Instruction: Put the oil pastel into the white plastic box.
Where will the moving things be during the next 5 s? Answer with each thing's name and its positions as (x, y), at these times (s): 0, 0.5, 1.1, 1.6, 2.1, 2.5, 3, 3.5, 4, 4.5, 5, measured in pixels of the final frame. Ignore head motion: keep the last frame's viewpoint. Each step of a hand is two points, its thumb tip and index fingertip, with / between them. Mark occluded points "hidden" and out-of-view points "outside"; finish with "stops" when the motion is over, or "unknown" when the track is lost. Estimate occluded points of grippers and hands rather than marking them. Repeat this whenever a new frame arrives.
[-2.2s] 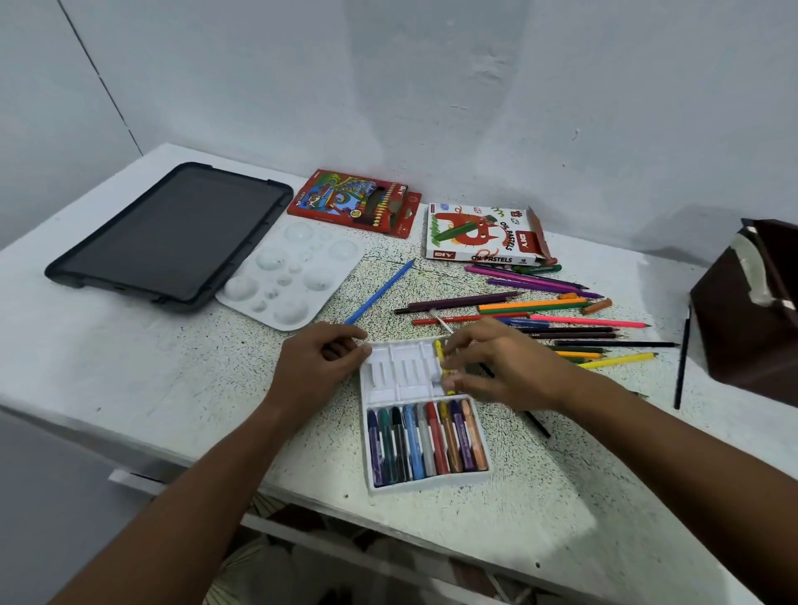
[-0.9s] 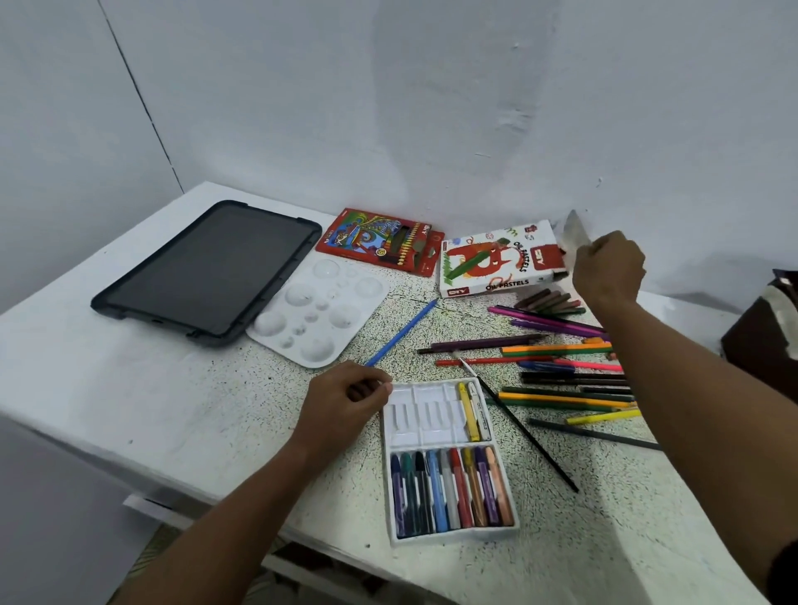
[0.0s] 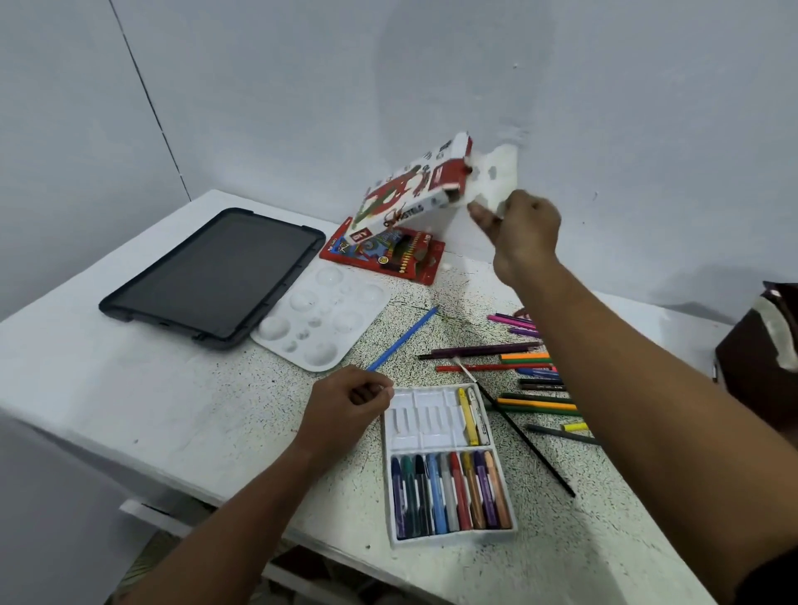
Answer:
red and white oil pastel carton: (411, 190) (399, 273) stops
dark green oil pastel: hidden hidden hidden (489, 378) (465, 422) stops
red-orange oil pastel: (562, 317) (562, 317) (562, 317) (562, 317) (562, 317) (562, 317) (562, 317) (562, 317) (554, 321) (541, 302) (448, 407)
right hand: (503, 207)/(503, 202) (519, 298)/(510, 298) (569, 324)/(557, 312) (479, 359)/(474, 341) (450, 401)/(455, 381) (463, 423)/(459, 395) (462, 417)/(457, 399) (574, 316)/(559, 307) (573, 323)/(561, 315) (542, 308)/(539, 296) (435, 396)/(431, 369)

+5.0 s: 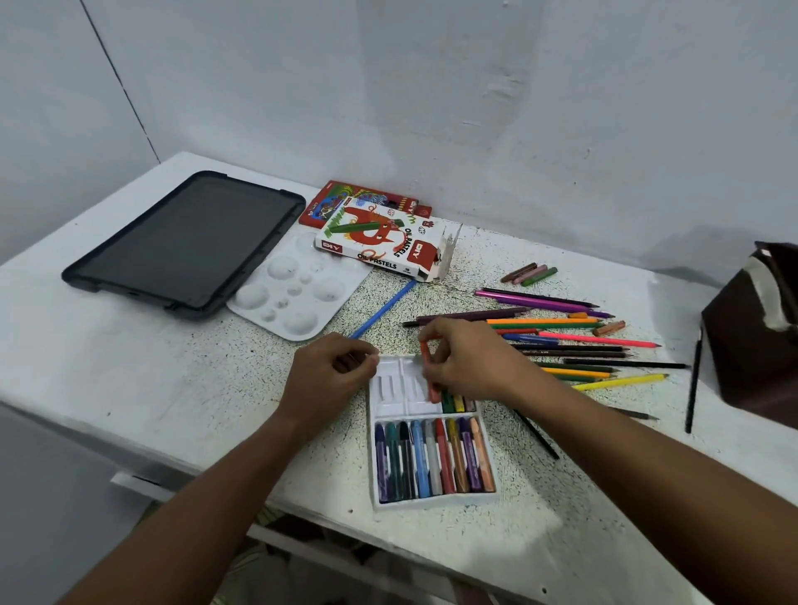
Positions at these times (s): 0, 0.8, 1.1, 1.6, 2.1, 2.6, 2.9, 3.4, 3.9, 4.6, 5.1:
light green oil pastel: (539, 276) (539, 276) (539, 276) (539, 276) (536, 281) (495, 280) (421, 385) (417, 392) stops
right hand: (419, 363)/(415, 336) (432, 392)/(426, 363) (433, 393)/(424, 369) (553, 278)/(533, 264) (561, 287)/(540, 279) (490, 280)/(486, 263) (411, 368)/(406, 349) (415, 369)/(415, 354) (414, 393)/(414, 370) (460, 318)/(456, 310) (544, 278)/(525, 272)

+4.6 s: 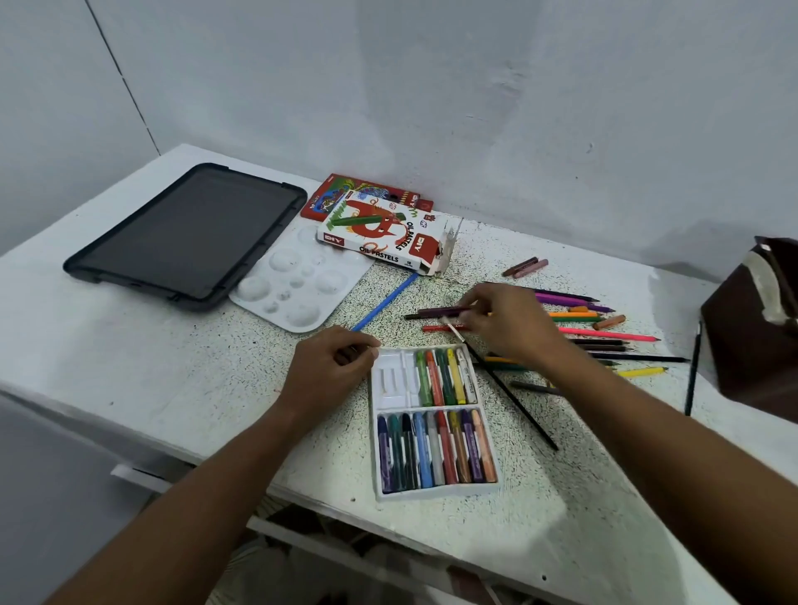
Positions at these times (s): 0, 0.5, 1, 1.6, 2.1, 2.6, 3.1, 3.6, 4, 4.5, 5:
pink oil pastel: (530, 268) (530, 268) (527, 272) (448, 335) (414, 379) (412, 379) (414, 378) (434, 378) stops
brown oil pastel: (519, 266) (519, 266) (519, 266) (519, 266) (519, 266) (519, 266) (519, 266) (519, 266) (509, 263) (493, 249) (432, 364)
left hand: (375, 351)/(378, 341) (373, 347)/(377, 340) (374, 345)/(377, 339) (369, 348)/(376, 341) (369, 353)/(375, 345) (368, 352)/(376, 344) (368, 354)/(376, 344) (370, 350)/(376, 343) (382, 357)/(383, 347) (390, 370)/(402, 349) (394, 379)/(403, 352)
right hand: (462, 310)/(458, 303) (545, 273)/(526, 267) (531, 276)/(524, 274) (441, 320)/(438, 308) (400, 359)/(409, 343) (411, 383)/(407, 356) (414, 376)/(409, 362) (527, 273)/(511, 252) (529, 272)/(514, 261) (493, 259)/(493, 235) (423, 352)/(431, 326)

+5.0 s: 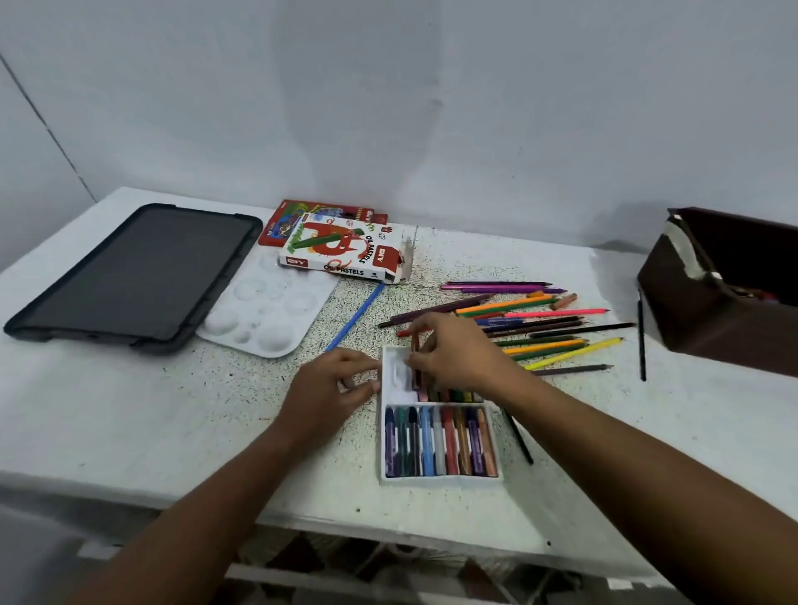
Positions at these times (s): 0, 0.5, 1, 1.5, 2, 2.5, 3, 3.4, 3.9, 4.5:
brown oil pastel: (415, 359) (411, 374) stops
long orange oil pastel piece: (564, 301) (564, 301) (564, 301) (564, 301) (566, 300) (567, 299) (565, 304) (530, 295) (419, 352) (400, 380)
right hand: (402, 355)/(405, 329) (399, 378)/(407, 337) (400, 379)/(404, 342) (403, 383)/(403, 352) (537, 303)/(521, 287) (580, 302)/(564, 295) (580, 310)/(565, 300) (537, 295)/(521, 291) (413, 358)/(409, 334) (389, 380)/(396, 354)

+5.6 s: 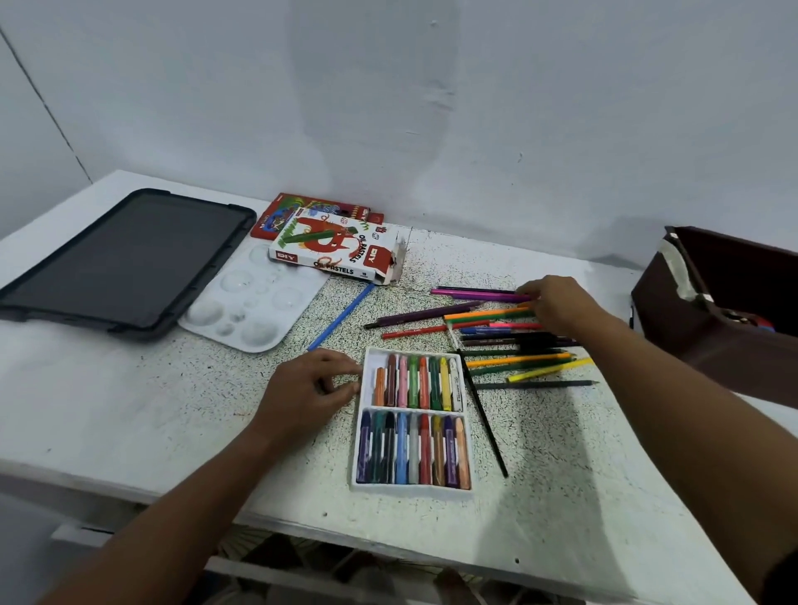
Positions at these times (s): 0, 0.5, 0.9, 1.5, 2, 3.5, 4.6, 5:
short orange oil pastel tip: hidden (522, 306) (511, 293) (382, 353) (381, 357) stops
dark blue oil pastel: (486, 332) (486, 332) (486, 332) (486, 332) (486, 332) (470, 306) (369, 377) (369, 377)
right hand: (540, 302)/(521, 290) (535, 303)/(520, 303) (513, 293)/(509, 290) (371, 347)/(377, 350) (376, 350)/(381, 352) (466, 313)/(458, 297) (362, 405)/(372, 364) (359, 402)/(367, 374)

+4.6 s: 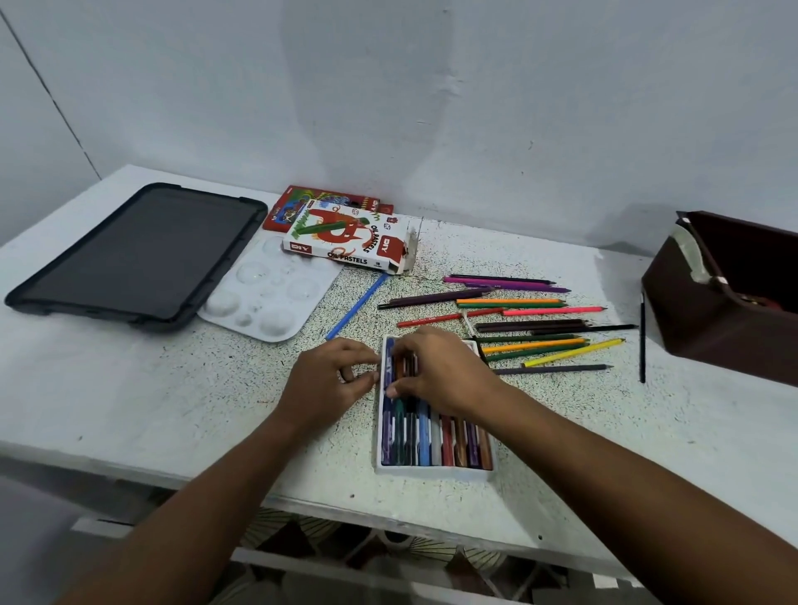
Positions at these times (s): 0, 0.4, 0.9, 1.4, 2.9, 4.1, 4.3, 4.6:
white plastic pastel tray: (433, 403) (433, 403) (433, 403) (433, 403) (466, 304) (495, 291) (500, 281) (504, 242)
red and white oil pastel carton: (348, 236) (348, 236) (348, 236) (348, 236) (348, 236) (370, 225) stops
dark blue oil pastel: (389, 363) (390, 362) (389, 359) (498, 221) stops
left hand: (378, 378)/(381, 361) (373, 369)/(374, 351) (370, 368)/(373, 352) (371, 365)/(373, 355) (427, 275)/(420, 258) (396, 266)/(400, 209) (408, 261)/(417, 196) (403, 264)/(427, 186)
right hand: (383, 391)/(391, 351) (381, 388)/(387, 361) (378, 376)/(384, 367) (426, 365)/(425, 326) (478, 286)/(503, 266) (521, 258)/(512, 268) (531, 248)/(517, 263) (538, 204)/(522, 219)

